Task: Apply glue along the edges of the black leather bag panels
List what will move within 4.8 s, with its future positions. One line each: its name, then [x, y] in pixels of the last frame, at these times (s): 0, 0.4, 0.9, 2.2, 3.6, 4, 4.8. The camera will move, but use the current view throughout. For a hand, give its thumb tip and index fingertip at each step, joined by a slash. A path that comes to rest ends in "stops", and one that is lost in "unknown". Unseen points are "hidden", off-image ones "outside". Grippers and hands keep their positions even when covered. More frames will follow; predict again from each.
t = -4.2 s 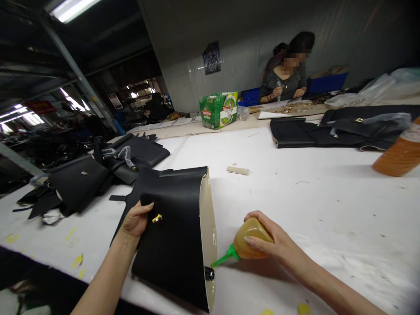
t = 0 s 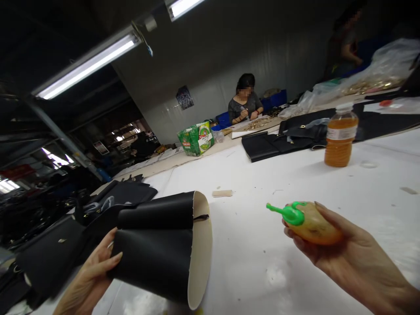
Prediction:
glue squeeze bottle with green nozzle: [312, 224] [278, 233] [265, 232] [228, 245] [226, 311] outside outside
black leather bag with cream lining: [164, 248] [164, 261] [160, 265] [148, 292] [151, 307] [152, 306] [152, 309]
left hand: [125, 251]/[123, 224] [126, 268]/[129, 237] [129, 248]/[131, 230] [90, 304]/[86, 279] outside/[83, 302] outside outside
right hand: [308, 212]/[305, 203] [275, 220]/[267, 218] [260, 221]/[257, 219] [220, 243]/[227, 231] [219, 312]/[222, 282] outside/[221, 304] outside/[222, 307]

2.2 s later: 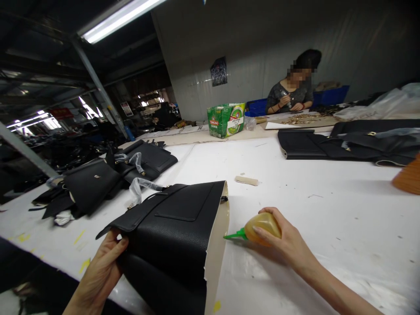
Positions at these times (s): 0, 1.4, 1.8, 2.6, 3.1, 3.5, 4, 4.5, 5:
glue squeeze bottle with green nozzle: [262, 229] [255, 285] [253, 309] [253, 306] outside [252, 293] [255, 282] [256, 266] [256, 257]
black leather bag with cream lining: [174, 241] [173, 252] [173, 251] [172, 254] stops
left hand: [130, 232]/[125, 212] [120, 248]/[121, 228] [120, 260]/[118, 242] [120, 264]/[114, 252] [121, 262]/[117, 248] [121, 260]/[119, 243] [122, 259]/[121, 241] [122, 259]/[119, 242] [123, 257]/[120, 239]
right hand: [256, 225]/[260, 217] [250, 284]/[250, 259] [246, 305]/[247, 276] [243, 305]/[247, 280] outside/[242, 287] [246, 285]/[249, 261] [249, 280]/[252, 258] [251, 265]/[253, 243] [250, 255]/[253, 238]

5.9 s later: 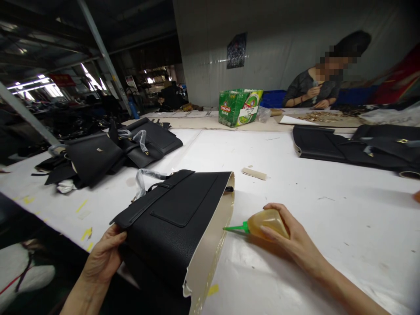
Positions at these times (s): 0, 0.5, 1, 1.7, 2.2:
glue squeeze bottle with green nozzle: [266, 225] [269, 204] [267, 201] [267, 192] [269, 199]
left hand: [128, 230]/[127, 213] [131, 228]/[129, 213] [130, 229]/[131, 213] [132, 228]/[132, 210] [132, 227]/[133, 207]
right hand: [264, 218]/[266, 206] [265, 205]/[269, 195] [264, 199]/[269, 189] [263, 191]/[270, 181] [268, 194]/[269, 188]

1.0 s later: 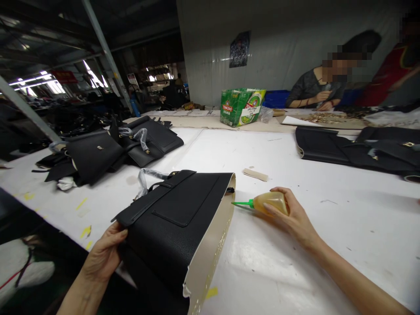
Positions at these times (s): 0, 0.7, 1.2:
glue squeeze bottle with green nozzle: [270, 204] [270, 194] [272, 202]

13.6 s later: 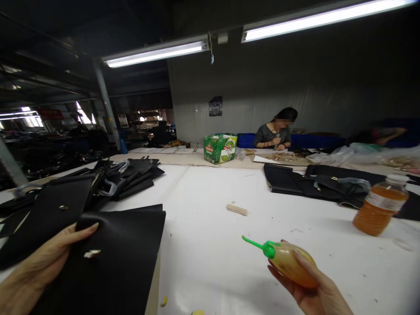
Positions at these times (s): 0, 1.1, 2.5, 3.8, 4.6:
glue squeeze bottle with green nozzle: [292, 263] [275, 243] [325, 260] [265, 212] [266, 210]
black leather bag with cream lining: hidden [179, 258] [135, 252] [196, 236] [194, 238]
right hand: [296, 249]/[288, 245] [274, 237]/[276, 229] [322, 250]/[317, 235] [260, 210]/[267, 205] [262, 208]/[268, 203]

